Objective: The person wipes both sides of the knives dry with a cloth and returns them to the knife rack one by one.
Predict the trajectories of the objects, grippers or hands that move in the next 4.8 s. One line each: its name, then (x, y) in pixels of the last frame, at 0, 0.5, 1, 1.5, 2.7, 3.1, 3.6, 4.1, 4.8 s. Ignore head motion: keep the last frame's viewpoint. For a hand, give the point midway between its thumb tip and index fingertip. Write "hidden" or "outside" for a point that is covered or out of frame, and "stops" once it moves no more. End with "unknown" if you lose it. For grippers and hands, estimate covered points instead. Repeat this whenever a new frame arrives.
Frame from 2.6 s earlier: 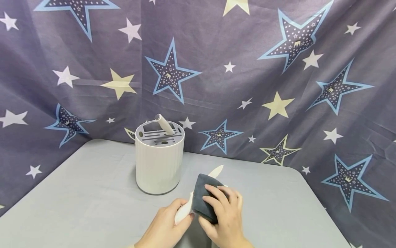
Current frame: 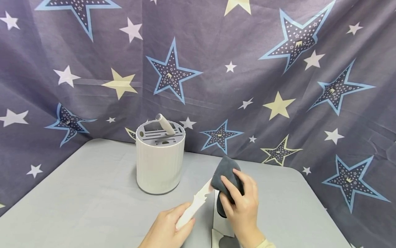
dark gray cloth: (226, 180) (216, 188) (216, 188) (226, 183) (228, 191) (225, 194) (220, 197) (215, 204) (208, 211)
right hand: (218, 182) (208, 190) (208, 190) (217, 183) (236, 174) (231, 177) (226, 180) (213, 187) (204, 196)

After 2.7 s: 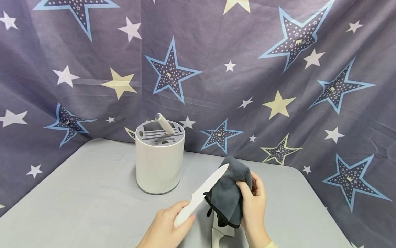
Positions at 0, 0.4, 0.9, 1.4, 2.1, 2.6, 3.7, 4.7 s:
dark gray cloth: (228, 191) (225, 194) (220, 197) (215, 203) (207, 210) (212, 209) (226, 202) (211, 211)
right hand: (236, 173) (231, 176) (226, 180) (213, 187) (204, 195) (211, 191) (227, 184) (209, 193)

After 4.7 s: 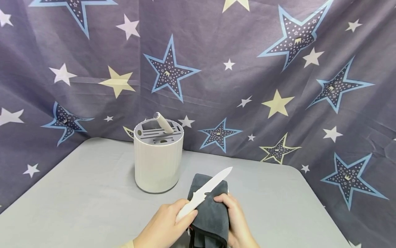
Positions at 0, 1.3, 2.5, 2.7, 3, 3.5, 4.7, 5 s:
small white knife: (203, 193) (204, 195) (195, 185) (196, 184) (194, 184) (197, 184) (197, 183) (199, 186)
dark gray cloth: (210, 210) (230, 199) (218, 201) (215, 201) (209, 204) (209, 210) (203, 219) (207, 217)
left hand: (192, 211) (190, 209) (186, 198) (188, 197) (192, 196) (195, 198) (193, 196) (195, 199)
right hand: (208, 192) (232, 181) (219, 182) (213, 181) (204, 182) (202, 187) (199, 200) (202, 195)

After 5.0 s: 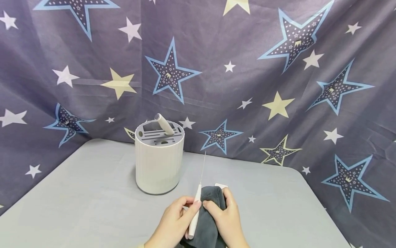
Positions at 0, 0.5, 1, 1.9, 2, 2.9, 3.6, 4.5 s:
small white knife: (200, 187) (204, 192) (208, 195) (199, 191) (197, 190) (196, 192) (197, 193) (201, 194)
dark gray cloth: (207, 218) (214, 215) (219, 213) (216, 211) (216, 210) (213, 212) stops
left hand: (196, 200) (201, 209) (204, 212) (191, 199) (189, 198) (190, 199) (189, 198) (196, 201)
right hand: (203, 196) (209, 194) (214, 189) (216, 188) (215, 188) (214, 188) (211, 190) (209, 192)

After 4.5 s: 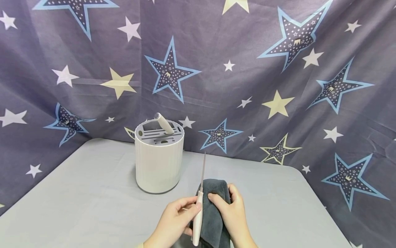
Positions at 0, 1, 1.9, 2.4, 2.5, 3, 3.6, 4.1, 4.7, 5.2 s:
dark gray cloth: (213, 213) (209, 216) (207, 220) (211, 214) (211, 213) (215, 206) (217, 199) (212, 207) (208, 216) (209, 215)
right hand: (208, 191) (203, 195) (203, 203) (205, 193) (206, 191) (211, 180) (212, 174) (208, 183) (203, 195) (204, 193)

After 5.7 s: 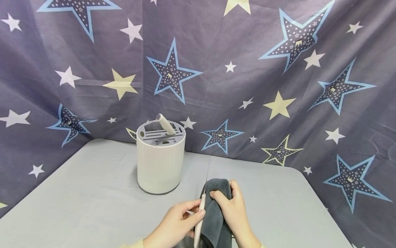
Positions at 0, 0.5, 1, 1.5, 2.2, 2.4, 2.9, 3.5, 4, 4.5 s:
small white knife: (204, 196) (206, 197) (195, 182) (183, 175) (149, 133) (145, 121) (143, 111) (150, 128) stops
dark gray cloth: (216, 213) (219, 209) (221, 208) (222, 210) (228, 208) (228, 209) (229, 209) (231, 209) (232, 208) (233, 207)
left hand: (201, 206) (200, 205) (185, 187) (167, 172) (142, 124) (137, 109) (136, 99) (143, 117) (144, 122) (149, 121)
right hand: (212, 190) (217, 183) (225, 182) (227, 185) (234, 182) (235, 181) (235, 181) (237, 181) (238, 180) (240, 180)

